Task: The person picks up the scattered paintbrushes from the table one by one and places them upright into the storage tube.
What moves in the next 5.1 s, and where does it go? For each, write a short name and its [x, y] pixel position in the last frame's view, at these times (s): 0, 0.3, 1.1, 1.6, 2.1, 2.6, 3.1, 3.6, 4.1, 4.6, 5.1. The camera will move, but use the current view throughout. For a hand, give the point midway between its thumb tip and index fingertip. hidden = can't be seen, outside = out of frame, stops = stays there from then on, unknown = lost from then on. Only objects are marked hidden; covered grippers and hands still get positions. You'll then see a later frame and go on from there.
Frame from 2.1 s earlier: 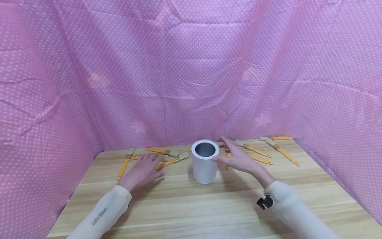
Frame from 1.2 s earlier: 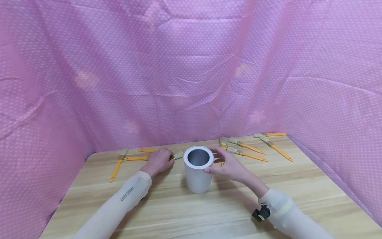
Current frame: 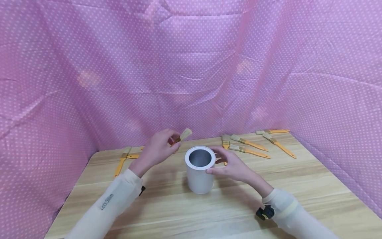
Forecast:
orange-handled paintbrush: [177, 139] [184, 133] [191, 143] [191, 155] [202, 161] stops
orange-handled paintbrush: [135, 157] [135, 157] [135, 157] [135, 157] [135, 157] [147, 154] [152, 153] [153, 154] [155, 146] [166, 140] [179, 132]
left hand: [178, 142] [184, 134] [188, 140] [187, 148] [183, 145] [157, 146] [153, 154] [153, 156] [155, 148] [170, 138] [182, 133]

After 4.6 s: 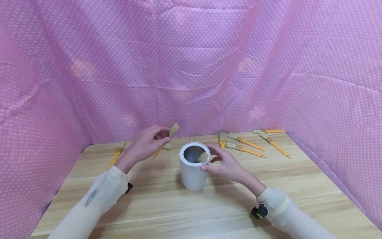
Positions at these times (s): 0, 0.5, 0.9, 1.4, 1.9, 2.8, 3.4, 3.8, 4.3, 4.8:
orange-handled paintbrush: [167, 140] [185, 135] [192, 144] [198, 154] [200, 155] hidden hidden hidden hidden hidden
orange-handled paintbrush: [118, 155] [118, 155] [118, 155] [118, 155] [118, 155] [115, 160] [114, 162] [114, 160] stops
left hand: [168, 136] [184, 133] [190, 140] [196, 153] [194, 150] [146, 140] [120, 147] [118, 149] stops

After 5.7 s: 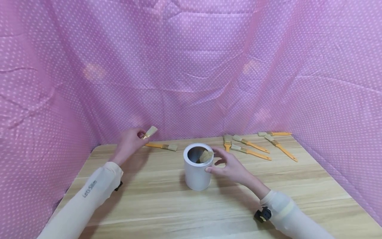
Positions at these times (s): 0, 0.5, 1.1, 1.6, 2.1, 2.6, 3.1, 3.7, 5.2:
orange-handled paintbrush: [144, 137] [161, 135] [191, 134] [196, 135] [198, 139] [200, 155] [201, 156] [202, 156] hidden
left hand: [146, 137] [163, 135] [194, 133] [198, 130] [196, 133] [197, 153] [197, 157] [192, 147] [166, 146]

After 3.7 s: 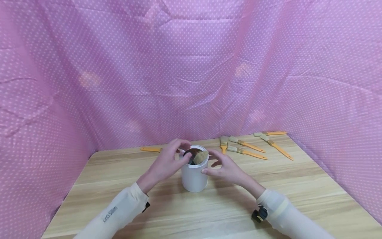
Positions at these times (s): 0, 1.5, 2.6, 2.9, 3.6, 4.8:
orange-handled paintbrush: [154, 149] [161, 149] [162, 144] [164, 141] [172, 132] [187, 142]
left hand: [188, 150] [164, 151] [164, 147] [165, 142] [173, 132] [186, 140]

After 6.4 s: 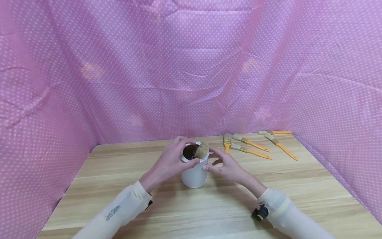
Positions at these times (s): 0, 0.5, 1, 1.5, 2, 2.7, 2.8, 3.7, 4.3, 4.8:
orange-handled paintbrush: [281, 146] [281, 146] [281, 146] [276, 141] [276, 142] [276, 138] [274, 136] [231, 124] [205, 119] [194, 134]
right hand: [201, 157] [210, 159] [247, 151] [271, 138] [273, 145] [270, 139] [267, 136] [223, 121] [202, 115] [193, 133]

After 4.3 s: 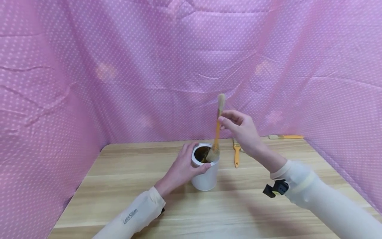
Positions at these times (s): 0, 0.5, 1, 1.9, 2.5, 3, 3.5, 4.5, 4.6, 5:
orange-handled paintbrush: [219, 122] [207, 137] [208, 149] [210, 155] hidden hidden hidden hidden hidden hidden
orange-handled paintbrush: [286, 137] [286, 137] [286, 137] [286, 137] [286, 137] [282, 137] [281, 141] [267, 132] [261, 130] [238, 118]
right hand: [216, 118] [206, 135] [205, 150] [217, 139] [263, 132] [277, 138] [276, 142] [260, 128] [255, 126] [236, 115]

